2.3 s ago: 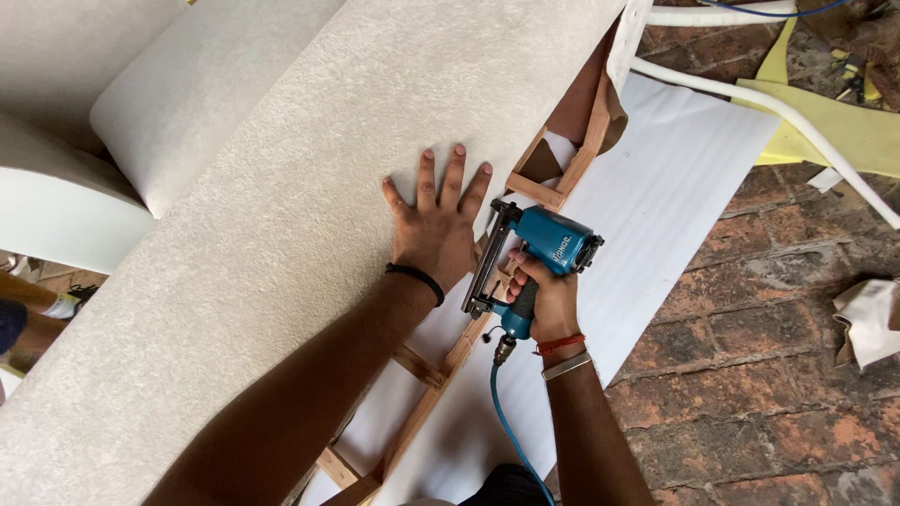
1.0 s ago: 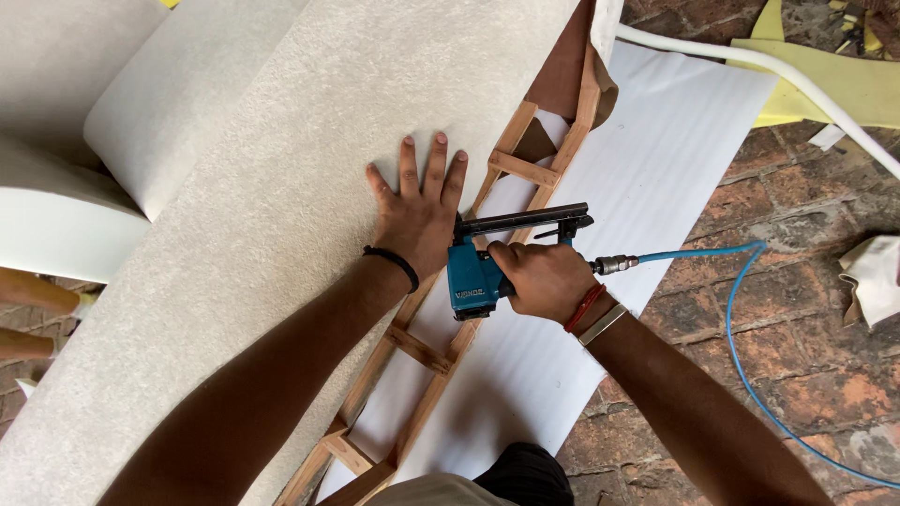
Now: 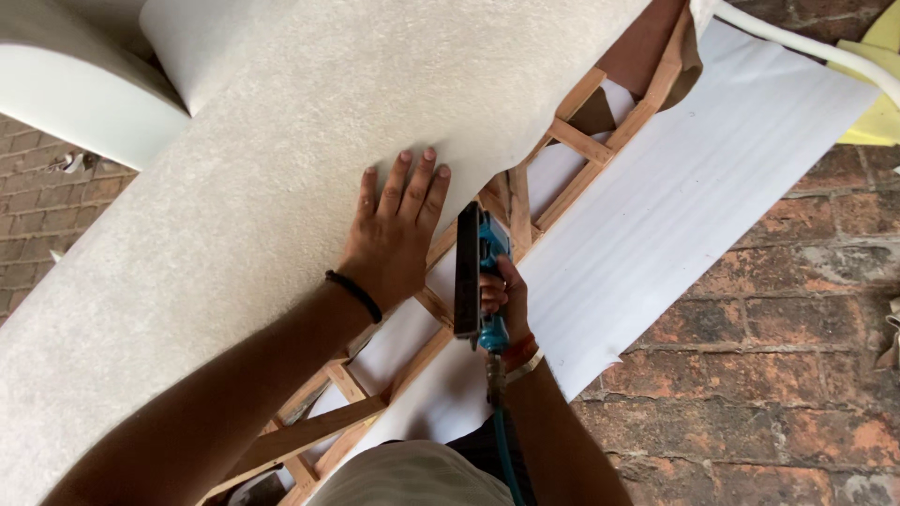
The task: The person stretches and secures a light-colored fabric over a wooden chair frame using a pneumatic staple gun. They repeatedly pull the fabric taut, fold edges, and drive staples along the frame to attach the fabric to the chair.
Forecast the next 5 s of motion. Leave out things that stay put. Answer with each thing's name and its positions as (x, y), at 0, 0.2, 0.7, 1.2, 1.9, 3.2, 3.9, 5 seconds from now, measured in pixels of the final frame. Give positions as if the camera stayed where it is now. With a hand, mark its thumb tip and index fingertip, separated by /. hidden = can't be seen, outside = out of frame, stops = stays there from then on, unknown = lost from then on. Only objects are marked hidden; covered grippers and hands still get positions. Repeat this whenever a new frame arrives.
blue pneumatic staple gun with hose: (480, 274) (462, 301) (544, 236) outside outside outside stops
cream upholstery fabric: (281, 218) (281, 241) (320, 186) (340, 142) (367, 93) (358, 162) (305, 217) (160, 340)
left hand: (415, 239)/(441, 165) (399, 258)/(419, 190) (409, 269)/(376, 180) (542, 122)/(552, 52) (582, 131)/(607, 66) (261, 57)/(266, 72) (268, 54)/(273, 39) (62, 289)/outside
right hand: (501, 254)/(481, 265) (478, 280)/(476, 306) (569, 235)/(543, 237) (500, 17)/outside outside outside (277, 44)/(278, 39) (82, 174)/(125, 161)

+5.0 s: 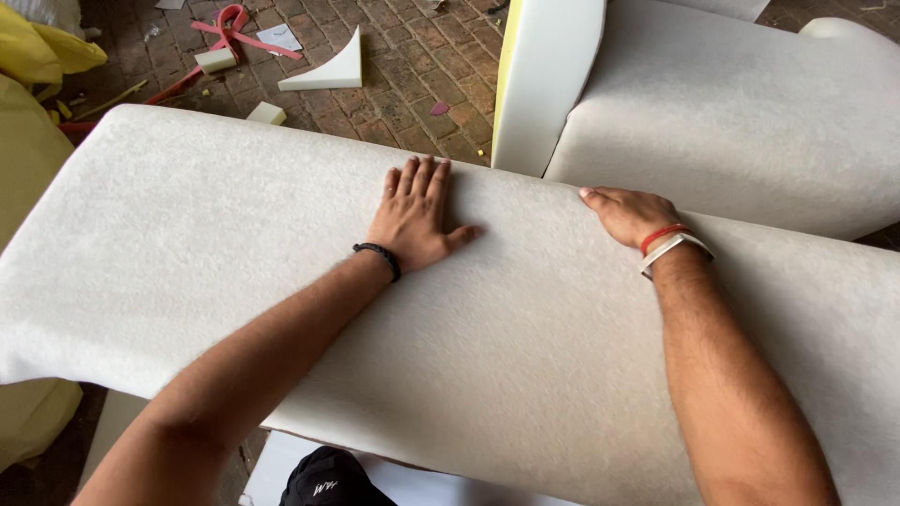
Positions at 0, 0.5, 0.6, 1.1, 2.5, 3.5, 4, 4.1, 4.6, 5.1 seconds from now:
blue pneumatic staple gun with hose: outside outside outside outside outside (721, 363) (372, 280) (348, 273) (352, 282) (410, 301)
cream upholstery fabric: (464, 316) (364, 276) (341, 276) (305, 288) (541, 362) (513, 359) (334, 308) (293, 308) (240, 295) (331, 298)
left hand: (475, 226)/(441, 158) (396, 183)/(397, 139) (299, 156)/(293, 125) (226, 141)/(214, 114) (659, 402)/(675, 326) (543, 420)/(572, 339) (219, 293)/(243, 228) (186, 297)/(211, 235) (152, 293)/(180, 244) (41, 252)/(108, 253)
right hand: (586, 189)/(594, 191) (417, 169)/(428, 165) (335, 145)/(353, 139) (217, 213)/(217, 157) outside (632, 381)/(690, 341) (307, 326)/(348, 264) (282, 317)/(328, 257) (269, 322)/(319, 264) (303, 414)/(327, 384)

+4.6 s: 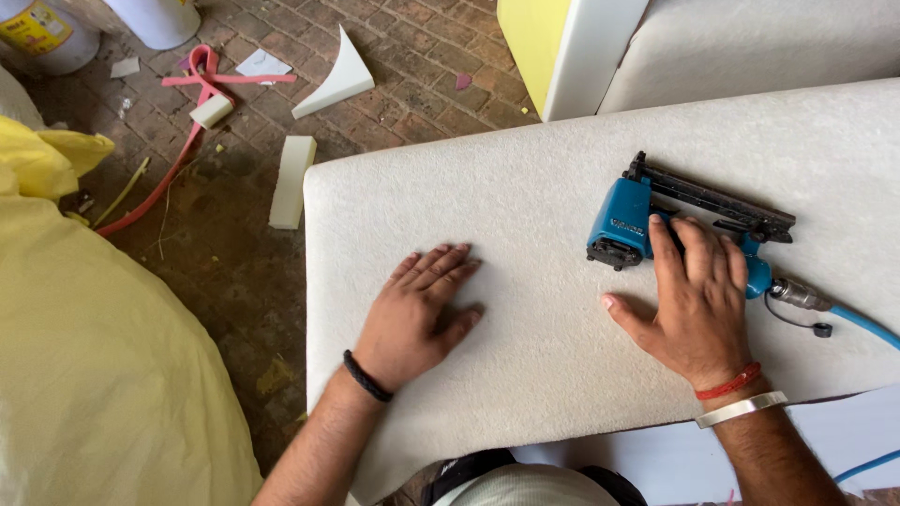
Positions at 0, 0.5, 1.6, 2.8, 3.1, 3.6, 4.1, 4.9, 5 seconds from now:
blue pneumatic staple gun with hose: (681, 228) (778, 215) stops
cream upholstery fabric: (577, 281) (601, 263) (602, 311) (699, 305) (685, 299) (667, 297) (633, 268) (635, 286) (633, 294)
left hand: (475, 315)/(471, 261) (272, 333)/(303, 316) (506, 429)/(478, 364) (550, 375)/(547, 368) (551, 376)/(547, 367) (552, 416)/(553, 409) (455, 103)/(439, 113) (582, 354)/(606, 301) (578, 369)/(599, 315)
right hand: (603, 298)/(653, 220) (702, 362)/(699, 330) (577, 415)/(616, 355) (571, 382)/(581, 369) (581, 385)/(585, 381) (590, 337)/(575, 347) (586, 378)/(605, 353) (587, 390)/(619, 343) (588, 393)/(606, 346)

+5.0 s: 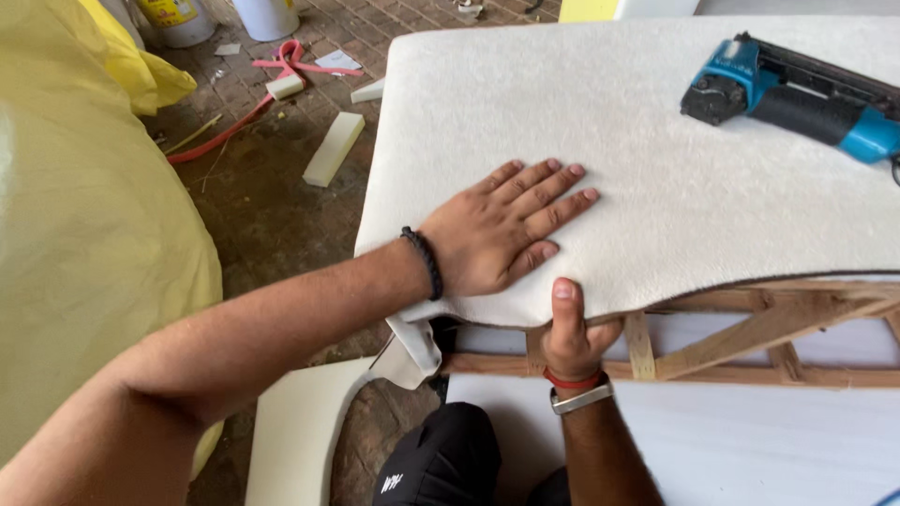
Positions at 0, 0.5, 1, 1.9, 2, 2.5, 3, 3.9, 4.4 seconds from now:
blue pneumatic staple gun with hose: (795, 98) (795, 98) (795, 98) (529, 364) (519, 359) (531, 359) (482, 412) (501, 341) (520, 314)
cream upholstery fabric: (626, 169) (633, 163) (709, 156) (679, 162) (668, 161) (660, 163) (595, 157) (564, 162) (550, 162)
left hand: (554, 254)/(586, 196) (532, 288)/(581, 187) (540, 268)/(578, 186) (536, 250)/(577, 192) (537, 252)/(578, 193) (534, 259)/(574, 197) (416, 271)/(436, 285) (420, 285)/(425, 316) (430, 296)/(437, 278)
right hand: (564, 291)/(593, 251) (556, 276)/(528, 270) (698, 129)/(811, 54) (558, 355)/(533, 328) (554, 348)/(529, 330) (564, 341)/(537, 337) (459, 427)/(468, 411) (472, 352)/(491, 358) (495, 321)/(519, 303)

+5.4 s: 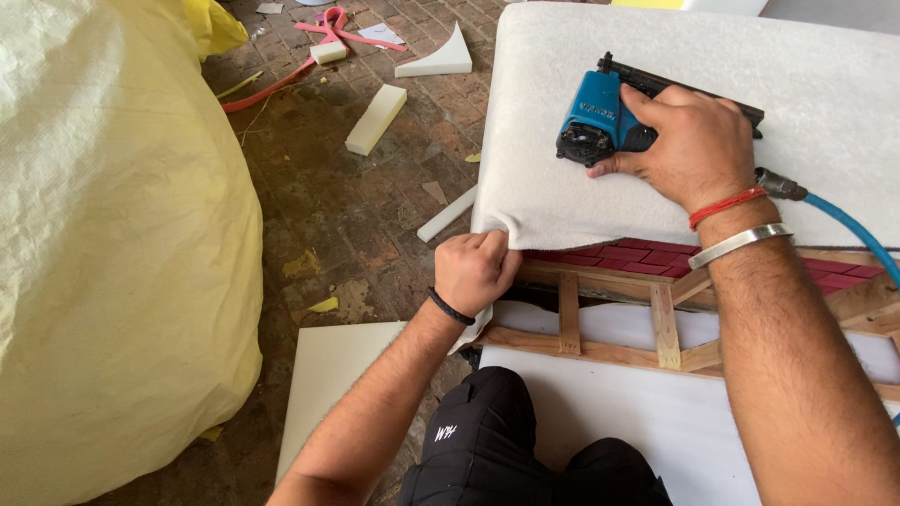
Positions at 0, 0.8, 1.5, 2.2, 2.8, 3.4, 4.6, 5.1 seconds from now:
blue pneumatic staple gun with hose: (650, 124) (659, 124) (659, 124) (659, 124) (659, 124) (659, 124) (570, 308) (525, 311)
cream upholstery fabric: (689, 141) (666, 133) (662, 133) (674, 136) (678, 134) (691, 132) (675, 134) (689, 142)
left hand: (513, 246)/(497, 254) (512, 252)/(501, 247) (536, 223)/(509, 144) (533, 224)/(535, 193) (535, 241)/(536, 196) (526, 224)/(524, 174) (528, 221)/(500, 178) (516, 227)/(490, 180)
right hand: (591, 187)/(627, 99) (538, 226)/(531, 255) (511, 251)/(516, 275) (545, 238)/(524, 257) (543, 245)/(532, 249) (604, 217)/(623, 201) (554, 313)/(554, 299) (562, 303)/(525, 287)

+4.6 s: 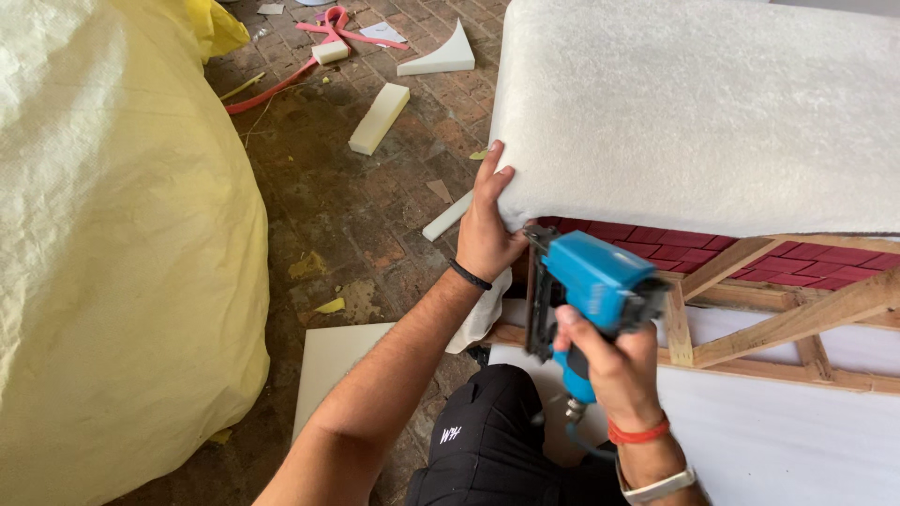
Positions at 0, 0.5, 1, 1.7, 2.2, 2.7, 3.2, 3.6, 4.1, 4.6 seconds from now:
blue pneumatic staple gun with hose: (584, 302) (536, 307) (534, 301) (589, 307) (665, 343) (775, 432) (809, 488) stops
cream upholstery fabric: (689, 119) (704, 128) (698, 141) (728, 135) (796, 144) (881, 159) outside outside (819, 151) (826, 158)
left hand: (536, 215)/(507, 170) (524, 221)/(497, 173) (526, 217)/(490, 173) (553, 204)/(606, 164) (571, 241)/(606, 153) (871, 283)/outside (883, 241)/outside (881, 231)/(893, 217) outside/(602, 9) (876, 45)/(880, 28)
right hand: (566, 308)/(565, 294) (573, 298)/(535, 283) (557, 289)/(558, 326) (592, 302)/(577, 289) (653, 325)/(613, 319) (725, 425)/(745, 399) (788, 365)/(800, 347) outside outside outside

